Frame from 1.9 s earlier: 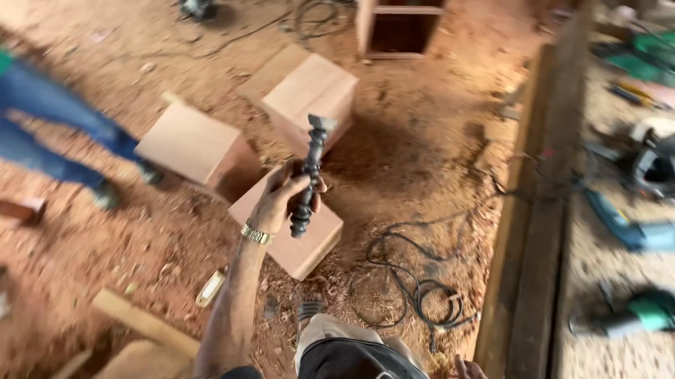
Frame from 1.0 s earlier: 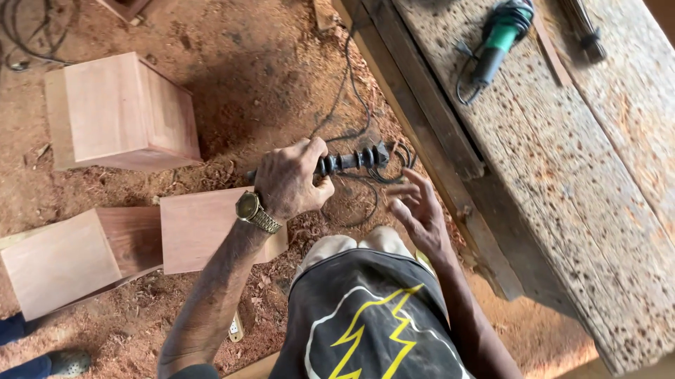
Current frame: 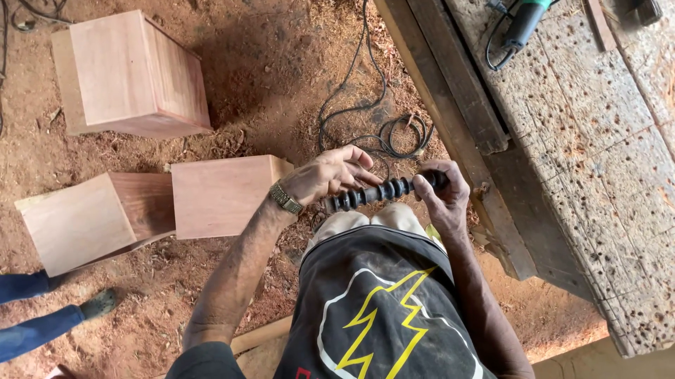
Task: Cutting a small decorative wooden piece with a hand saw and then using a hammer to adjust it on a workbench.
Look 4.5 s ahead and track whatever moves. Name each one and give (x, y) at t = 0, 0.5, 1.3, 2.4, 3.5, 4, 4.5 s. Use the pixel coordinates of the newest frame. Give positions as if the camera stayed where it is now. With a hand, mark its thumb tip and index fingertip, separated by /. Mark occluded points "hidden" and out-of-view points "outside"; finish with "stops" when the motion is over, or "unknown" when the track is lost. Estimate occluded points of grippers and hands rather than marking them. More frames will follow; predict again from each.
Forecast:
dark turned wooden spindle: (384, 191) (380, 184) (376, 184) (385, 192) (354, 203) (312, 128) (283, 75)
left hand: (349, 176)/(368, 162) (337, 190)/(354, 163) (336, 183)/(347, 165) (356, 205)/(359, 179) (348, 204)/(345, 212) unknown
right hand: (418, 179)/(427, 165) (413, 192)/(423, 176) (413, 202)/(434, 176) (410, 204)/(429, 193) (356, 204)/(369, 174) (506, 12)/(535, 21) (511, 2)/(538, 3)

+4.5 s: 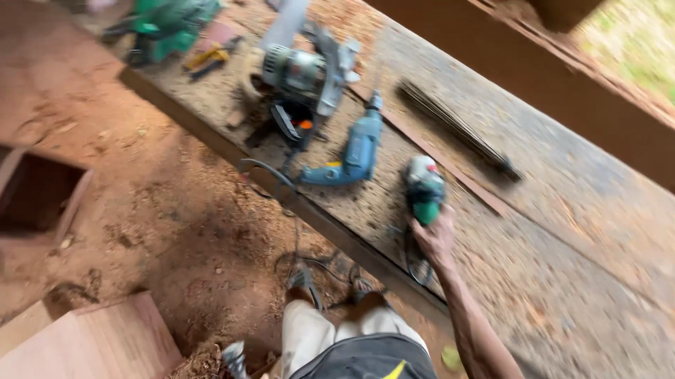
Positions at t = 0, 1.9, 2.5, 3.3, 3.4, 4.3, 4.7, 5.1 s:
dark turned wooden spindle: (237, 365) (189, 58) (340, 209) (520, 276) (509, 277) (503, 280) (506, 283) (507, 285)
hand saw with wooden handle: hidden hidden (542, 363) outside (567, 371) (546, 308) (539, 302) (541, 299)
left hand: (274, 361)/(269, 364) (188, 61)/(192, 52) (341, 220)/(346, 202) (522, 291)/(533, 280) (515, 289)/(525, 281) (512, 294)/(517, 282) (517, 293)/(523, 283) (523, 297)/(521, 288)

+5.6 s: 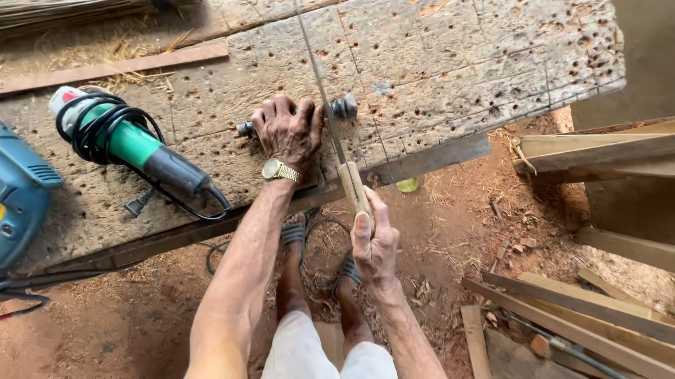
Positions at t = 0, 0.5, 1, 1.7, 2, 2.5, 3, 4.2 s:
hand saw with wooden handle: (329, 114) (325, 118) (326, 122) (326, 132) (330, 140) (341, 190) (340, 177) (331, 161)
left hand: (320, 112)/(309, 109) (320, 110)/(310, 108) (318, 112)/(311, 111) (321, 111)/(311, 114) (318, 112)/(310, 115) (319, 111)/(310, 116) (319, 111)/(309, 113) (291, 90)/(285, 105)
right hand: (359, 216)/(366, 188) (350, 220)/(362, 189) (349, 222)/(358, 189) (346, 224)/(359, 193) (349, 229)/(359, 199) (375, 301)/(379, 269) (373, 277)/(374, 247) (349, 248)/(358, 219)

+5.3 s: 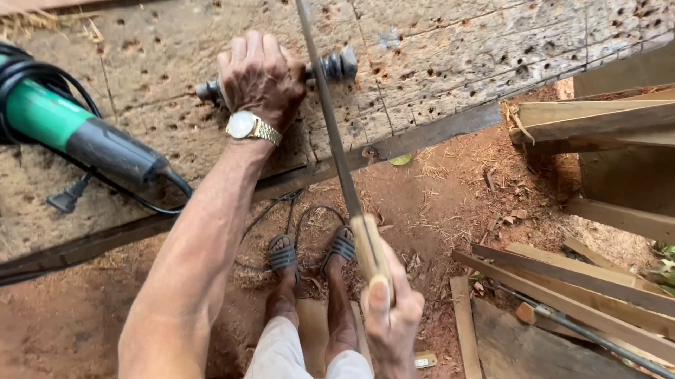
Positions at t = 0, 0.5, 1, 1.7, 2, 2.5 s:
dark turned wooden spindle: (276, 78) (276, 78) (274, 78) (274, 71) (278, 80) (276, 57)
hand saw with wooden handle: (340, 158) (342, 181) (339, 161) (329, 142) (328, 185) (340, 175)
left hand: (280, 54)/(273, 62) (271, 53)/(272, 58) (277, 46)/(271, 63) (281, 54)/(273, 56) (278, 47)/(276, 56) (289, 44)/(276, 49)
right hand: (384, 279)/(380, 244) (385, 309)/(389, 268) (382, 274)/(380, 238) (354, 263)/(366, 227) (369, 310)/(373, 267) (369, 305)/(378, 269)

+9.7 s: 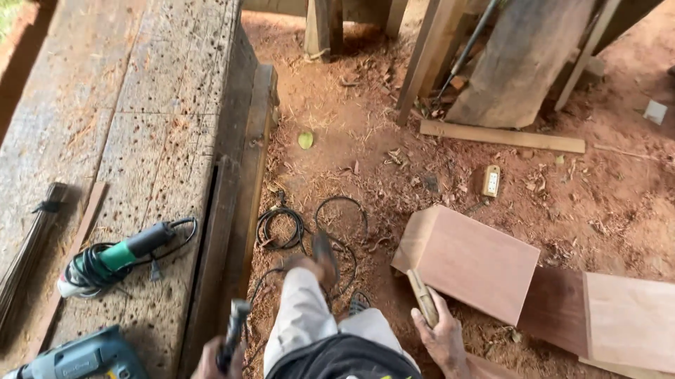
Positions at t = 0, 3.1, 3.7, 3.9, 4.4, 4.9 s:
right hand: (412, 311)/(427, 291) outside outside outside outside outside

